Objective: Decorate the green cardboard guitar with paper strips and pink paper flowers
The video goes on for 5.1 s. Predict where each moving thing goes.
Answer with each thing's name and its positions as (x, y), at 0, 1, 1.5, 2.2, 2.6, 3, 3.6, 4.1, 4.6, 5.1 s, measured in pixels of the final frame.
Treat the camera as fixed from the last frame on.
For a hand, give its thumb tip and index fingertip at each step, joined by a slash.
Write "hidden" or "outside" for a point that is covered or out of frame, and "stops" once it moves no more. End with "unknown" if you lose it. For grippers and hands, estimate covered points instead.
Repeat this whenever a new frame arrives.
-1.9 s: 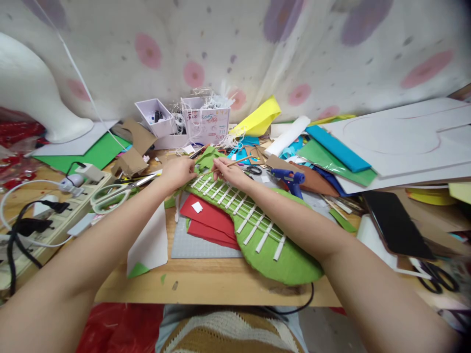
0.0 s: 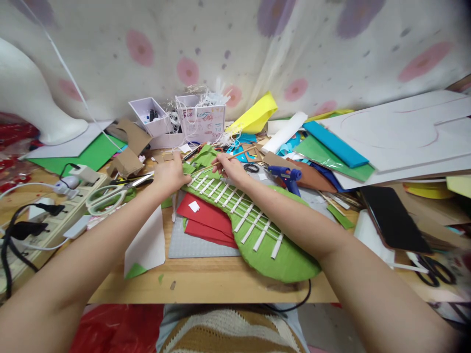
thin wooden stick: (227, 159) (225, 161) (224, 162) (229, 158) (237, 132) (254, 145) (224, 175) (226, 177) (233, 172) (231, 168)
left hand: (188, 176)/(179, 158) (188, 176)/(179, 160) (188, 176)/(179, 160) (189, 177)/(179, 161) (189, 177)/(181, 164) (191, 176)/(185, 163) (188, 176)/(194, 170) (191, 176)/(192, 178) (188, 175)/(190, 177) (207, 170)/(207, 168)
right hand: (215, 154)/(213, 164) (213, 156)/(211, 165) (209, 162)/(206, 169) (221, 147)/(219, 161) (225, 117)/(219, 137) (230, 143)/(234, 151) (219, 179)/(215, 175) (220, 183)/(214, 178) (225, 176)/(225, 171) (226, 172)/(225, 166)

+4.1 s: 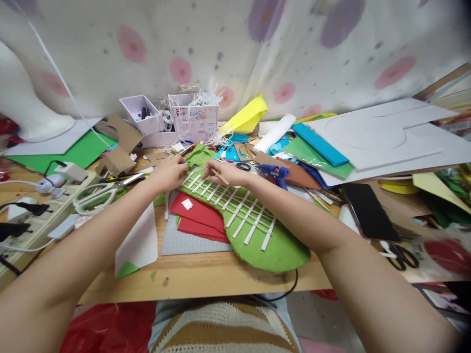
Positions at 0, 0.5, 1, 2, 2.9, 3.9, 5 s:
thin wooden stick: (219, 176) (225, 170) (223, 167) (228, 165) (218, 157) (216, 157) hidden
left hand: (183, 175)/(185, 176) (181, 173)/(183, 176) (199, 168)/(200, 167) (177, 149)/(182, 141) (184, 171)/(186, 166) (183, 172)/(183, 160) (178, 170)/(180, 159)
right hand: (213, 181)/(207, 176) (218, 174)/(217, 170) (218, 170)/(218, 165) (216, 163)/(219, 159) (210, 145)/(206, 159) (209, 145)/(204, 162) unknown

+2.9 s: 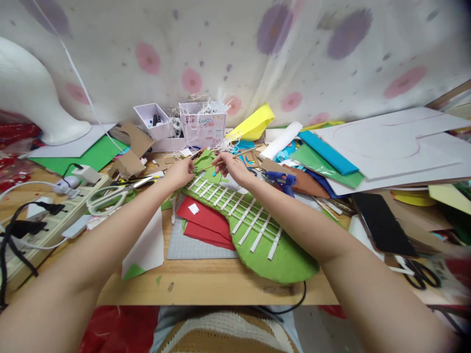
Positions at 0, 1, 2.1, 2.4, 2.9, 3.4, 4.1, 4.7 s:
left hand: (191, 176)/(193, 171) (190, 176)/(191, 165) (186, 174)/(188, 163) (188, 178)/(187, 163) (189, 179)/(186, 163) stops

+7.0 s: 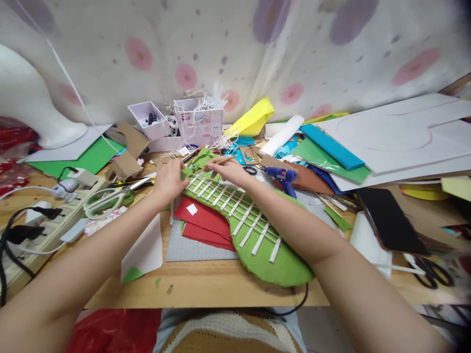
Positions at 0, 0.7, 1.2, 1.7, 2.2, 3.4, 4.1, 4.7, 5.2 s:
thin wooden stick: (218, 164) (221, 164) (221, 162) (222, 162) (224, 159) (230, 157) (224, 156) (216, 165) (217, 174)
left hand: (184, 178)/(183, 170) (184, 179)/(182, 170) (185, 179)/(182, 170) (185, 179)/(182, 169) (184, 180)/(182, 171) (190, 176)/(192, 177) (162, 168)/(159, 161) (183, 185)/(177, 167) (183, 186)/(176, 166)
right hand: (208, 167)/(205, 170) (212, 166)/(208, 169) (219, 159)/(215, 163) (217, 162)/(213, 166) (223, 156)/(218, 162) (229, 146)/(225, 158) (210, 150)/(214, 160) (206, 155)/(213, 166) (201, 180)/(202, 181)

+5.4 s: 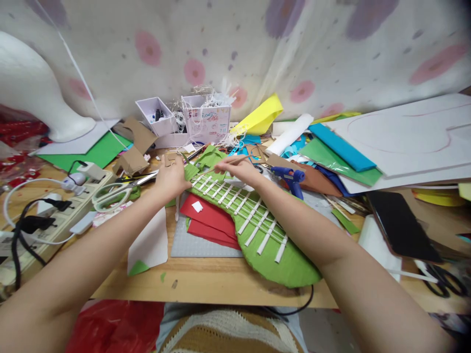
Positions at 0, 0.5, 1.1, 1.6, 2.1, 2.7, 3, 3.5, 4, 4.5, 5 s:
thin wooden stick: (227, 165) (229, 160) (230, 160) (235, 139) (238, 143) (229, 162) (237, 163) (239, 165) (218, 163) (212, 167) (208, 165)
left hand: (188, 183)/(181, 163) (188, 183)/(182, 163) (188, 182)/(182, 163) (183, 166)/(180, 154) (194, 174)/(197, 175) (193, 174)/(194, 178) (189, 170)/(198, 166) (189, 188)/(202, 172) (188, 185)/(203, 169) (185, 187)/(199, 166) (184, 185)/(200, 166)
right hand: (213, 166)/(215, 171) (216, 160)/(218, 167) (225, 155)/(223, 164) (252, 126)/(235, 133) (233, 129)/(236, 143) (216, 163)/(223, 163) (225, 169)/(231, 164) (231, 172)/(235, 167) (212, 177)/(213, 171) (211, 180)/(206, 174) (209, 180)/(202, 174)

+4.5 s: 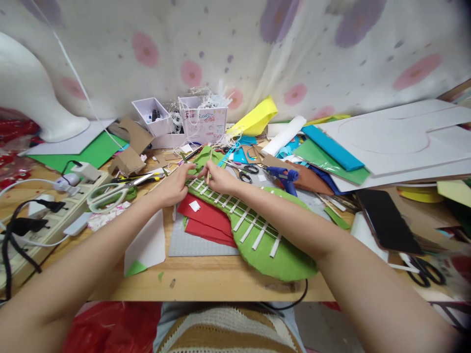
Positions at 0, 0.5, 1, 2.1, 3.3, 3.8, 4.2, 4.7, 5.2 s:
thin wooden stick: (209, 167) (206, 165) (208, 165) (229, 153) (219, 175) (228, 161) (230, 158) (231, 158) (251, 135)
left hand: (182, 187)/(197, 166) (182, 185)/(198, 166) (189, 181)/(203, 166) (192, 177)/(189, 161) (191, 176)/(188, 162) (191, 176)/(189, 163) (192, 175)/(188, 162) (189, 174)/(189, 163) (184, 172)/(189, 164)
right hand: (208, 179)/(203, 174) (206, 180)/(199, 174) (206, 180)/(202, 173) (221, 140)/(215, 160) (202, 173)/(210, 179) (213, 155)/(213, 170) (216, 151)/(216, 167) (216, 152)/(214, 167) (261, 99)/(243, 131)

